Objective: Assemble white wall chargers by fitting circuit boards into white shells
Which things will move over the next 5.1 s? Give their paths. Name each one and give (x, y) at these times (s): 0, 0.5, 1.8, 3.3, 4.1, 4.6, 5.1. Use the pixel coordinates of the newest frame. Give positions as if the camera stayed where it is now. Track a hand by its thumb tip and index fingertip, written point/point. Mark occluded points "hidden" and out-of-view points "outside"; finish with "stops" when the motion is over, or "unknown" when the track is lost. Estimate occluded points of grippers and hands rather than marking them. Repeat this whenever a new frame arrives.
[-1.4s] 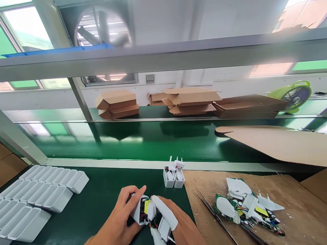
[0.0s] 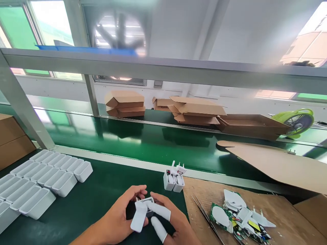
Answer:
white charger shell: (147, 207) (146, 209) (145, 209) (163, 184) stops
circuit board with plug cap: (145, 205) (144, 203) (141, 204) (165, 176) stops
white charger shell: (83, 171) (83, 171) (83, 171) (83, 171) (123, 181) hidden hidden
circuit board with plug cap: hidden hidden (218, 155) (218, 155) (218, 155) (191, 149) (169, 169)
left hand: (145, 218)/(147, 190) (140, 222)/(138, 178) (141, 207)/(134, 204) (160, 194)/(155, 171) (118, 180)/(115, 185) unknown
right hand: (159, 218)/(148, 203) (155, 219)/(144, 213) (151, 219)/(142, 210) (193, 181)/(190, 173) (198, 178)/(196, 161) (190, 154)/(191, 150) (186, 158)/(185, 161)

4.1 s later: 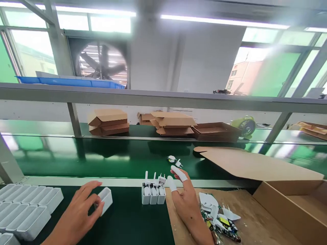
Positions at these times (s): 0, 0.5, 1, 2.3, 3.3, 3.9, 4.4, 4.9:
white charger shell: (104, 201) hidden hidden (116, 220) (115, 226) (114, 223) (117, 227) (126, 224)
circuit board with plug cap: (173, 160) (166, 157) (136, 176) (122, 212) (122, 210) (121, 208) (123, 212) (115, 216)
right hand: (173, 182)/(170, 167) (168, 162)/(169, 158) (157, 166)/(158, 169) (143, 232)/(133, 210) (137, 234)/(131, 211) (137, 232)/(129, 210) (135, 236)/(128, 212) (133, 235)/(122, 222)

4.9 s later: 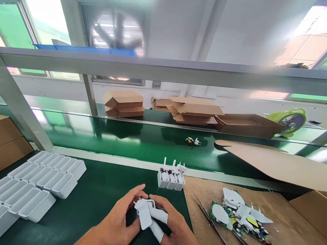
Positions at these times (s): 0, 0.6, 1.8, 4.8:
white charger shell: (147, 208) (144, 209) (145, 209) (193, 195)
circuit board with plug cap: (145, 206) (142, 205) (149, 192) (182, 184)
left hand: (141, 218)/(145, 187) (140, 220)/(138, 182) (143, 222)/(140, 193) unknown
right hand: (155, 219)/(144, 207) (153, 218)/(143, 214) (148, 211)/(142, 206) (195, 203)/(190, 186)

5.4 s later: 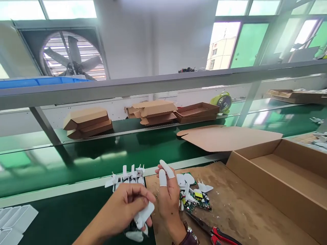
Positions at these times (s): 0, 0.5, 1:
white charger shell: (126, 183) (126, 183) (125, 167)
circuit board with plug cap: (125, 178) (125, 178) (125, 161)
white charger shell: (117, 187) (117, 187) (110, 167)
circuit board with plug cap: (115, 182) (115, 182) (112, 160)
circuit board with plug cap: (136, 233) (111, 236) (111, 236)
group of assembled white chargers: (137, 178) (137, 178) (135, 163)
left hand: (155, 200)/(153, 205) (119, 200)/(114, 195) (121, 172)/(117, 162)
right hand: (162, 171)/(159, 162) (146, 187)/(146, 174) (138, 174)/(137, 162)

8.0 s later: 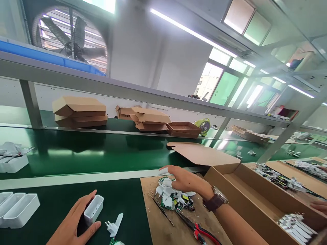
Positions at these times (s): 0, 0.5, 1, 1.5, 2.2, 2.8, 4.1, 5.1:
white charger shell: (93, 210) (94, 201) (94, 201) (97, 204) (101, 204) (101, 207) (101, 209) (110, 211)
circuit board with plug cap: (115, 240) (111, 221) (115, 210) (118, 207) (115, 200) (113, 204) (112, 206) (108, 208)
left hand: (95, 213)/(95, 191) (98, 208)/(99, 187) (98, 207)/(97, 187) (99, 211)/(100, 189) (100, 214)/(100, 185) (101, 213)/(104, 191) (100, 214)/(106, 192) (107, 218)/(108, 191)
right hand: (168, 186)/(156, 178) outside/(117, 223) (122, 207)/(116, 204) (124, 215)/(120, 191) (125, 208)/(122, 188) (128, 215)/(118, 193) (128, 215)/(117, 196) (119, 216)/(109, 207)

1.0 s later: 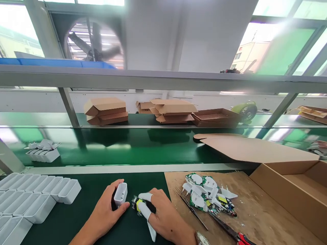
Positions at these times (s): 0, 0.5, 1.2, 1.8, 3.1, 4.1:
white charger shell: (121, 194) (123, 197) (127, 198) (126, 201) (126, 203) (134, 206)
circuit board with plug cap: (139, 206) (142, 203) (139, 196) (137, 200) (136, 201) (132, 203)
left hand: (124, 200)/(123, 181) (125, 203)/(125, 184) (126, 207)/(124, 180) (127, 206)/(128, 185) (126, 207)/(129, 187) (132, 213)/(131, 186)
right hand: (146, 204)/(140, 200) (149, 213)/(143, 187) (150, 206)/(144, 185) (153, 213)/(140, 190) (153, 214)/(140, 193) (143, 213)/(132, 202)

